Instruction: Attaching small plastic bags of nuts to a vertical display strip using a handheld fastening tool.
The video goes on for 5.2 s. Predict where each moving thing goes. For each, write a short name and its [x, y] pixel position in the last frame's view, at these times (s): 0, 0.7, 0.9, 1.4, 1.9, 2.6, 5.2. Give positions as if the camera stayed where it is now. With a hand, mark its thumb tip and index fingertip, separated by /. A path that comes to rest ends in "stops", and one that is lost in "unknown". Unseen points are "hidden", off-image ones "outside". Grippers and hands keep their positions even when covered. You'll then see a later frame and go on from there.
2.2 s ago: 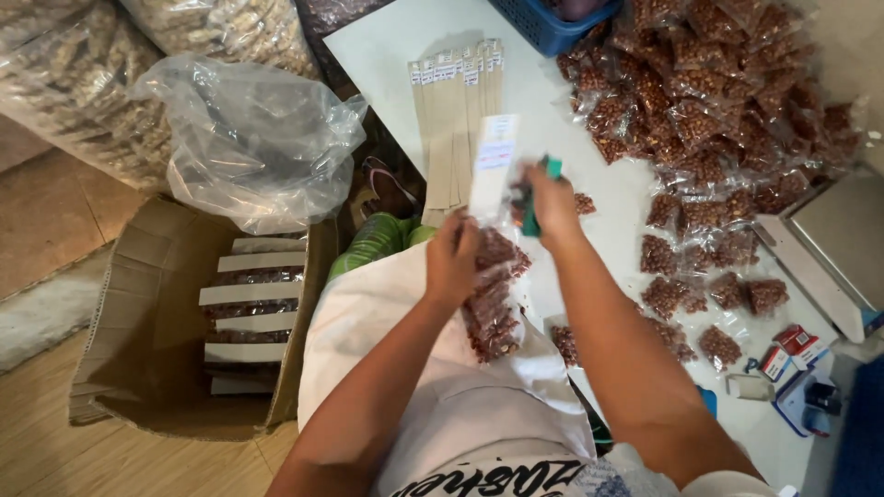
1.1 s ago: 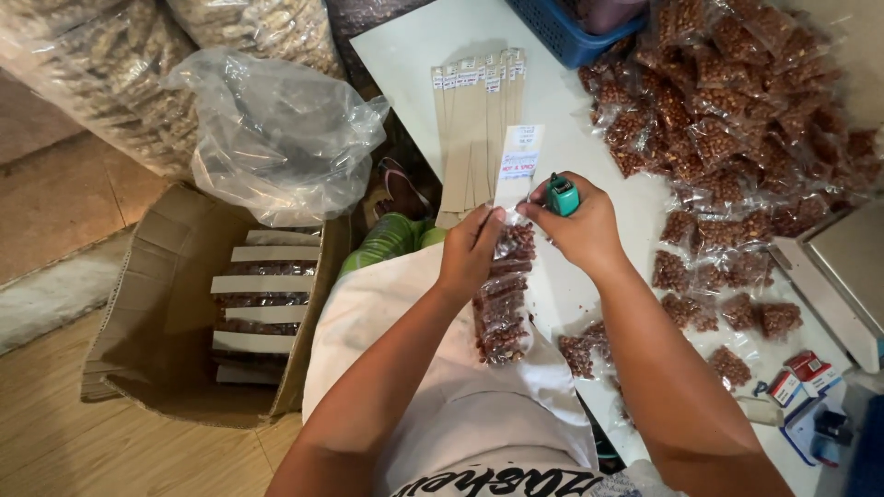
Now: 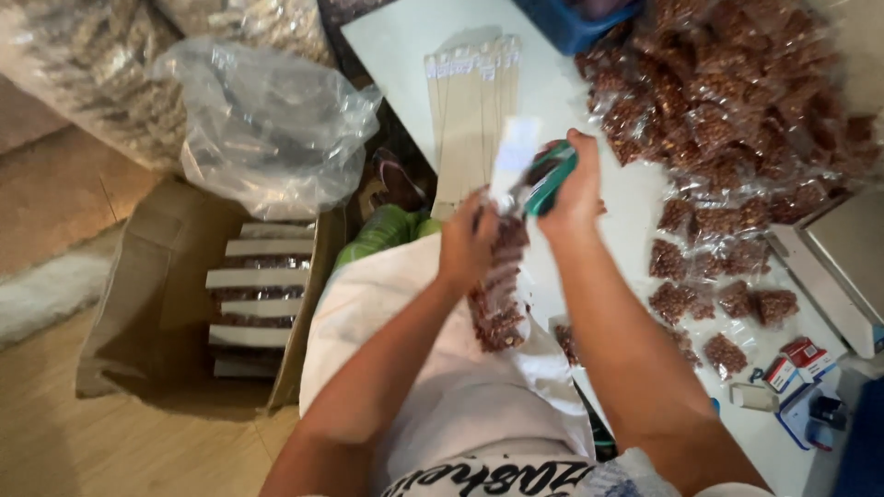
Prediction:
green stapler: [548, 179] [518, 368] [510, 367] [499, 339] [484, 308] [569, 192] hidden
labeled cardboard display strip: [506, 221] [475, 220] [475, 221] [477, 214] [479, 212] [475, 220] hidden
small bag of nuts: [510, 235] [477, 201] [477, 200] [481, 201] [484, 203] [478, 220] hidden
left hand: [497, 209]/[493, 191] [468, 171]/[450, 175] [469, 168]/[455, 171] [479, 168]/[465, 172] [478, 171]/[466, 176] [471, 182]/[463, 184] [324, 327]/[313, 312]
right hand: [573, 131]/[555, 151] [523, 377]/[496, 332] [521, 377]/[493, 337] [500, 359]/[489, 307] [493, 325]/[482, 276] [562, 202]/[583, 192] [637, 199]/[631, 199]

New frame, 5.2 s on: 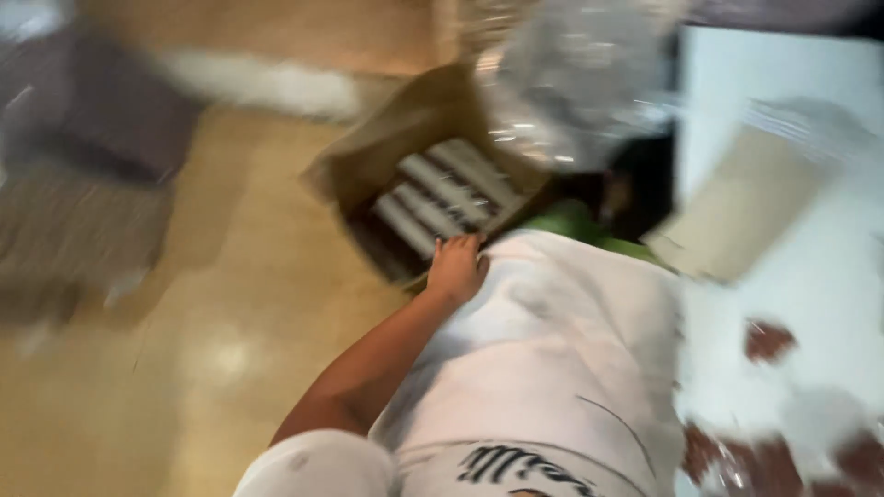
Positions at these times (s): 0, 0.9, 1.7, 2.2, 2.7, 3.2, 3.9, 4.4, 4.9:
green stapler: hidden [788, 369] [800, 426] [830, 394] [882, 378] [799, 362] [846, 465] [720, 443] [788, 391]
labeled cardboard display strip: hidden [692, 186] [707, 198] [802, 290] outside outside [794, 240] [773, 239] [828, 269]
small bag of nuts: [767, 340] [771, 341] [784, 398] [743, 379] [788, 377] [734, 381] [727, 361] [677, 348] hidden
left hand: [486, 259]/[483, 241] [647, 232]/[634, 227] [650, 269]/[654, 264] [749, 354]/[735, 340] [775, 345]/[780, 330] [736, 352]/[737, 336] [728, 325]/[727, 327] [684, 330]/[686, 318] [705, 343]/[704, 355]
right hand: outside [746, 358]/[767, 385] [765, 415]/[769, 402] [763, 369]/[786, 372] outside/[880, 348] [807, 333]/[793, 340] [821, 464]/[872, 469] [686, 446]/[699, 420] [731, 370]/[749, 371]

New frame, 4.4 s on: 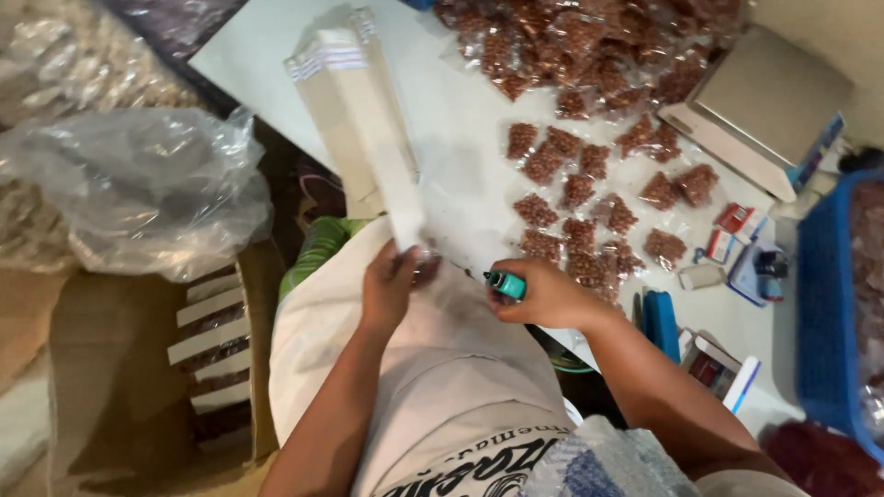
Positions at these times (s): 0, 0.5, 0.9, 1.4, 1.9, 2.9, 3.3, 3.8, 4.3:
green stapler: [506, 284] [482, 221] [458, 212] [573, 268] [548, 259] [478, 229] [542, 235] [578, 268] [497, 243]
labeled cardboard display strip: [376, 145] [405, 136] [418, 115] [422, 147] [435, 147] [481, 136] [455, 164] [418, 182] [433, 176]
small bag of nuts: [421, 268] hidden hidden hidden hidden hidden [462, 340] [446, 328] [454, 325]
small bag of nuts: hidden [450, 275] [444, 267] [442, 291] [450, 294] hidden hidden hidden hidden
small bag of nuts: hidden hidden hidden hidden [499, 305] [458, 285] [463, 302] [447, 293] hidden
small bag of nuts: hidden hidden hidden hidden hidden hidden hidden [548, 278] [456, 273]
left hand: [415, 250]/[413, 238] [423, 250]/[437, 251] [426, 257]/[422, 220] [428, 255]/[432, 256] [443, 259]/[441, 243] [447, 262]/[446, 239] [446, 267]/[455, 268] [439, 260]/[428, 249] [442, 252]/[443, 239]
right hand: [494, 313]/[485, 286] [447, 248]/[458, 234] [444, 157]/[444, 175] [568, 293]/[581, 260] [524, 295]/[527, 278] [486, 175]/[474, 196] [507, 258]/[528, 243] [559, 276]/[571, 261] [459, 248]/[475, 247]

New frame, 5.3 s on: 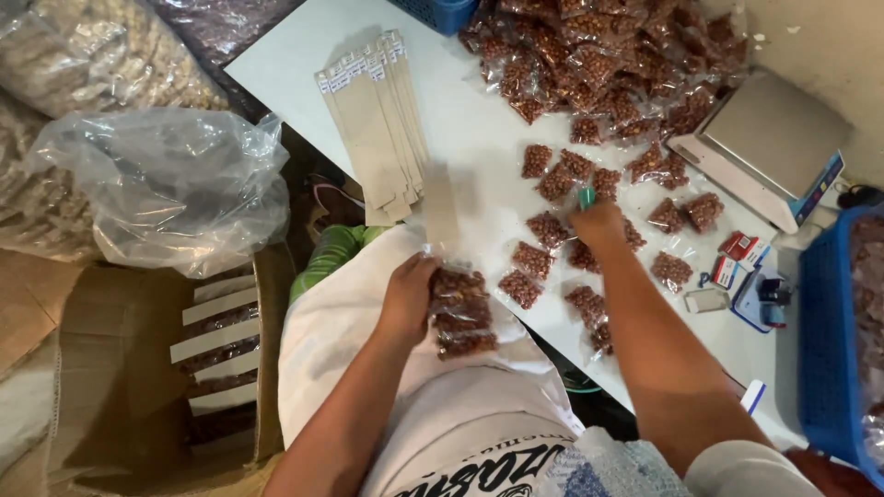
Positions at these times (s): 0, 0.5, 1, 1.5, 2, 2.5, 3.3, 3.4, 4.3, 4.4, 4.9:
green stapler: [586, 199] [567, 223] [508, 238] [513, 206] [518, 216] [588, 244] [501, 199] [474, 207] [570, 203] [539, 205] [498, 189]
labeled cardboard display strip: [443, 235] [427, 229] [446, 199] [461, 187] [459, 191] [434, 208] [458, 200] [464, 191] [425, 206] [441, 201] [458, 196]
small bag of nuts: hidden hidden [504, 297] [466, 270] [468, 271] [454, 264] hidden hidden hidden hidden hidden
small bag of nuts: hidden hidden hidden hidden hidden [529, 261] [468, 263] [466, 265] [443, 250] [449, 245] hidden
small bag of nuts: hidden hidden [573, 218] [573, 218] [573, 218] [573, 218] [573, 218] [573, 218] [556, 220] [494, 250] [464, 244]
left hand: [439, 261]/[440, 254] [443, 254]/[437, 255] [446, 254]/[446, 243] [446, 258]/[446, 236] [446, 256]/[451, 256] [452, 245]/[441, 239] [443, 251]/[441, 220] [445, 252]/[445, 217] [433, 226]/[424, 229] [454, 222]/[439, 218] [443, 221]/[446, 207]
right hand: [569, 215]/[585, 221] [564, 247]/[580, 238] [491, 270]/[490, 256] [503, 196]/[507, 198] [489, 213]/[501, 215] [559, 262]/[572, 259] [494, 168]/[480, 184] [489, 155]/[474, 180] [543, 221]/[554, 211] [510, 232]/[517, 221] [463, 207]/[479, 203]

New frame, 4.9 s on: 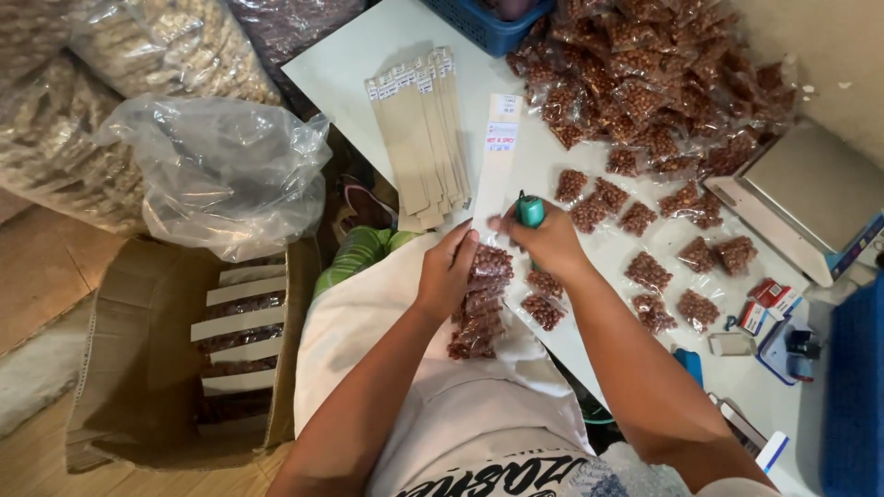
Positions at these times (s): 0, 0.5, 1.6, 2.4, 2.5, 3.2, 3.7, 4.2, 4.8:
green stapler: [529, 211] [515, 211] [537, 210] [517, 203] [515, 207] [603, 205] [527, 193] [512, 188] [604, 225]
labeled cardboard display strip: [489, 214] [494, 220] [486, 236] [486, 238] [488, 238] [455, 239] [478, 232] [481, 240] [445, 246]
small bag of nuts: [637, 218] [637, 218] [487, 247] hidden hidden hidden hidden hidden hidden
small bag of nuts: [587, 213] [587, 213] [587, 213] [587, 213] [587, 213] [580, 221] [487, 237] [492, 243] [468, 238]
left hand: [472, 236]/[475, 223] [495, 247]/[493, 208] [457, 212]/[474, 222] [483, 241]/[486, 211] [488, 239]/[490, 205] [453, 225]/[455, 218] [468, 212]/[478, 217] [477, 225]/[481, 198] [452, 209]/[445, 223]
right hand: [493, 225]/[508, 223] [540, 165]/[521, 166] [502, 237]/[516, 220] [551, 157]/[530, 181] [552, 164]/[530, 162] [577, 223]/[588, 216] [490, 208]/[506, 200] [538, 147]/[517, 160] [600, 238]/[613, 225]

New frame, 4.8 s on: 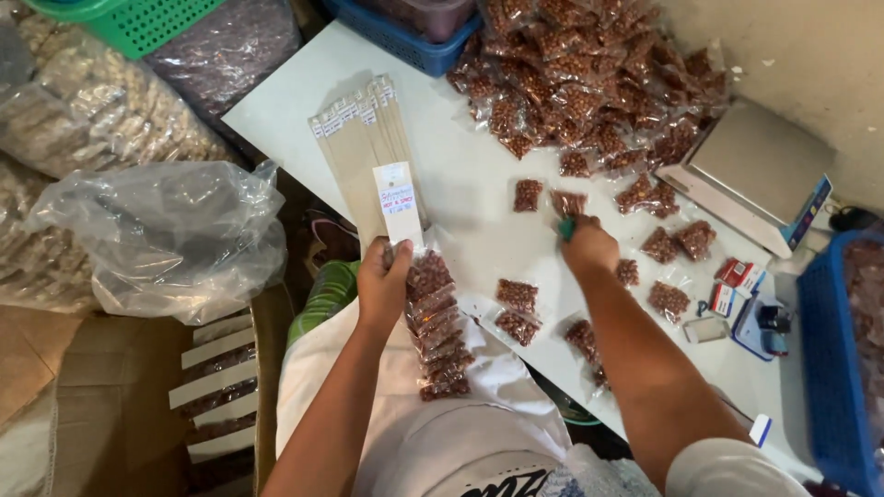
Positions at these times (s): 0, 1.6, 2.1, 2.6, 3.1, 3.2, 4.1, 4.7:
green stapler: [566, 229] [554, 194] [603, 256] [634, 295] [547, 298] [529, 303] [514, 283] [503, 249]
labeled cardboard display strip: [418, 269] [433, 250] [219, 352] stops
labeled cardboard display strip: hidden hidden [349, 182] [349, 182] [337, 182] [330, 191] [409, 181] [417, 166]
small bag of nuts: [568, 203] [359, 344] hidden hidden hidden hidden hidden hidden
small bag of nuts: [517, 294] [517, 294] [517, 294] [517, 294] [518, 291] [515, 290] [472, 326] [464, 310]
left hand: [407, 244]/[402, 259] [365, 285]/[373, 277] [148, 337]/[150, 343] [389, 227]/[362, 234] [351, 245]/[326, 239] [335, 250]/[326, 243] [422, 281]/[421, 274] [449, 277]/[450, 261]
right hand: [564, 244]/[576, 228] [554, 143]/[534, 151] unknown

